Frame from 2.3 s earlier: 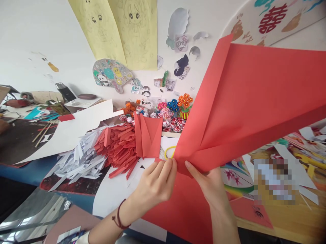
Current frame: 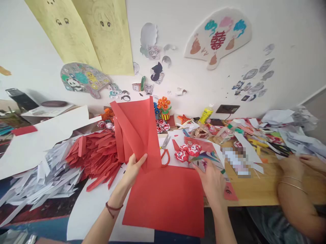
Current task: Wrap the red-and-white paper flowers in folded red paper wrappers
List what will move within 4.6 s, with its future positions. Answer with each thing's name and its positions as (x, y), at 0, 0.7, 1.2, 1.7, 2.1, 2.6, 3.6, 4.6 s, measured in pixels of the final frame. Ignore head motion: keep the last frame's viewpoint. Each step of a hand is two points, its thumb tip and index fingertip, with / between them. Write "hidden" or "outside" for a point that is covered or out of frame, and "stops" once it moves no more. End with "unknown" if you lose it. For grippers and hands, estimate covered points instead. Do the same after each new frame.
folded red paper wrapper: (140, 132) (164, 133) (155, 125) (148, 129) (154, 128) (149, 126) (180, 142) (202, 150)
bunch of red-and-white paper flowers: (187, 151) (195, 140) (166, 139) (172, 141) (176, 143) (175, 143) hidden (176, 143)
folded red paper wrapper: (119, 141) (119, 141) (119, 141) (119, 141) (119, 141) (119, 141) (119, 141) (135, 142)
left hand: (147, 155)/(148, 150) (162, 150)/(160, 143) (163, 160)/(159, 146) (152, 153)/(153, 147) (156, 150)/(155, 144) (149, 141)/(144, 129) (138, 151)/(136, 146) (133, 150)/(132, 147)
right hand: (195, 163)/(202, 160) (187, 151)/(185, 151) (162, 151)/(161, 150) unknown

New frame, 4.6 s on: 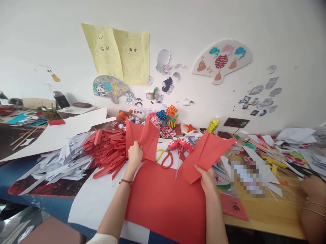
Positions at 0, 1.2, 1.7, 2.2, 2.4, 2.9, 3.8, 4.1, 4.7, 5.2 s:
folded red paper wrapper: (206, 155) (179, 131) (195, 130) (195, 128) (194, 127) (188, 119) (188, 119) (193, 124) (198, 125) (194, 125)
bunch of red-and-white paper flowers: (180, 146) (182, 128) (174, 130) (184, 137) (182, 136) (179, 131) (179, 130) (181, 131) (180, 133) (178, 135)
left hand: (140, 146)/(139, 144) (172, 145)/(174, 148) (172, 143)/(171, 149) (173, 149)/(174, 152) (172, 149)/(174, 152) (173, 146)/(173, 150) (171, 144)/(174, 147) (171, 144)/(174, 146) (174, 145)/(175, 148) (169, 149)/(171, 152)
right hand: (196, 164)/(201, 158) (176, 142)/(173, 140) (185, 147)/(178, 142) unknown

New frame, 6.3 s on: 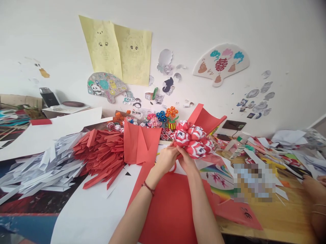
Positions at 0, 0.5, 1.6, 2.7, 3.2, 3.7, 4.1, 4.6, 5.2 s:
folded red paper wrapper: (202, 123) (200, 122) (195, 120) (198, 120) (198, 122) (201, 132) (202, 139) (186, 137) (180, 133)
bunch of red-and-white paper flowers: (192, 139) (182, 136) (185, 134) (181, 136) (180, 132) (174, 117) (173, 138) (169, 138) (169, 138)
right hand: (177, 147)/(176, 143) (172, 150)/(174, 143) (170, 154)/(170, 144) (175, 145)/(176, 138) (176, 145)/(178, 136) unknown

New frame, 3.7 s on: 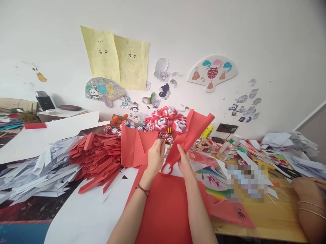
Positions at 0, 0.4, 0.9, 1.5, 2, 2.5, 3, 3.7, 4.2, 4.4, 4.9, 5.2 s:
folded red paper wrapper: (195, 134) (197, 141) (182, 140) (176, 136) (173, 137) (174, 132) (177, 141) (180, 140) (180, 137) (180, 136) (180, 134) (178, 137)
bunch of red-and-white paper flowers: (169, 120) (169, 139) (165, 139) stops
left hand: (164, 144)/(166, 145) (165, 155)/(166, 157) (170, 148)/(166, 153) (167, 147)/(167, 151) (170, 148)/(171, 148) (170, 147)/(170, 148) (174, 151)/(172, 153) (175, 155)/(173, 155) (171, 147)/(170, 151) (171, 147)/(170, 150) (170, 147)/(170, 151) (171, 149)/(170, 153)

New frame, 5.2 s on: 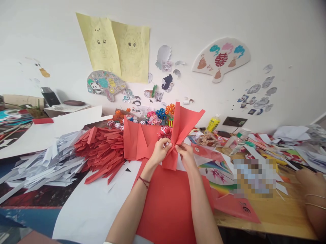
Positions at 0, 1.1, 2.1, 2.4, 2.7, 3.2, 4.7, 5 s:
folded red paper wrapper: (181, 131) (189, 133) (208, 135) (202, 133) (191, 133) (185, 136) (193, 134) (203, 132)
bunch of red-and-white paper flowers: (165, 133) (165, 133) (169, 134) (170, 128) (176, 124) (175, 126) (183, 130) (186, 136)
left hand: (174, 142)/(173, 147) (177, 147)/(173, 143) (170, 146)/(169, 149) (168, 139)/(168, 145) (170, 138)/(170, 144) (174, 141)/(173, 146) (176, 146)/(177, 148) (176, 146)/(177, 145)
right hand: (175, 145)/(174, 143) (177, 151)/(173, 143) (194, 145)/(190, 143) (192, 145)/(188, 145) (184, 147)/(182, 145) (177, 150)/(175, 150) (174, 151)/(173, 143) (173, 152)/(174, 141)

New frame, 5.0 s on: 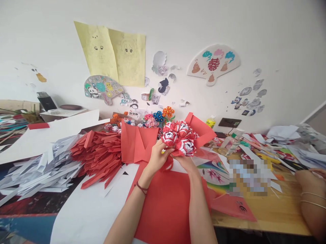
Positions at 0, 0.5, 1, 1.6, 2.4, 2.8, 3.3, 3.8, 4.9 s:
folded red paper wrapper: (198, 134) (203, 136) (198, 134) (185, 136) (185, 136) (179, 132) (175, 133) (183, 132) (193, 132)
bunch of red-and-white paper flowers: (180, 137) (183, 139) (176, 134) (172, 129) (172, 130) (165, 129) (169, 123) (171, 125) (177, 129)
left hand: (173, 148)/(173, 147) (171, 148)/(173, 148) (169, 147)/(171, 145) (178, 146)/(176, 145) (178, 148)/(177, 147) (172, 147)/(171, 147) (174, 148)/(176, 147) (176, 151)/(174, 152) (163, 150)/(160, 160)
right hand: (170, 153)/(171, 142) (171, 155)/(173, 144) (172, 149)/(171, 144) (172, 147)/(171, 148) (173, 148)/(172, 150) (175, 146)/(174, 149) (178, 147)/(175, 147) (179, 145)/(176, 148) (174, 147)/(174, 147)

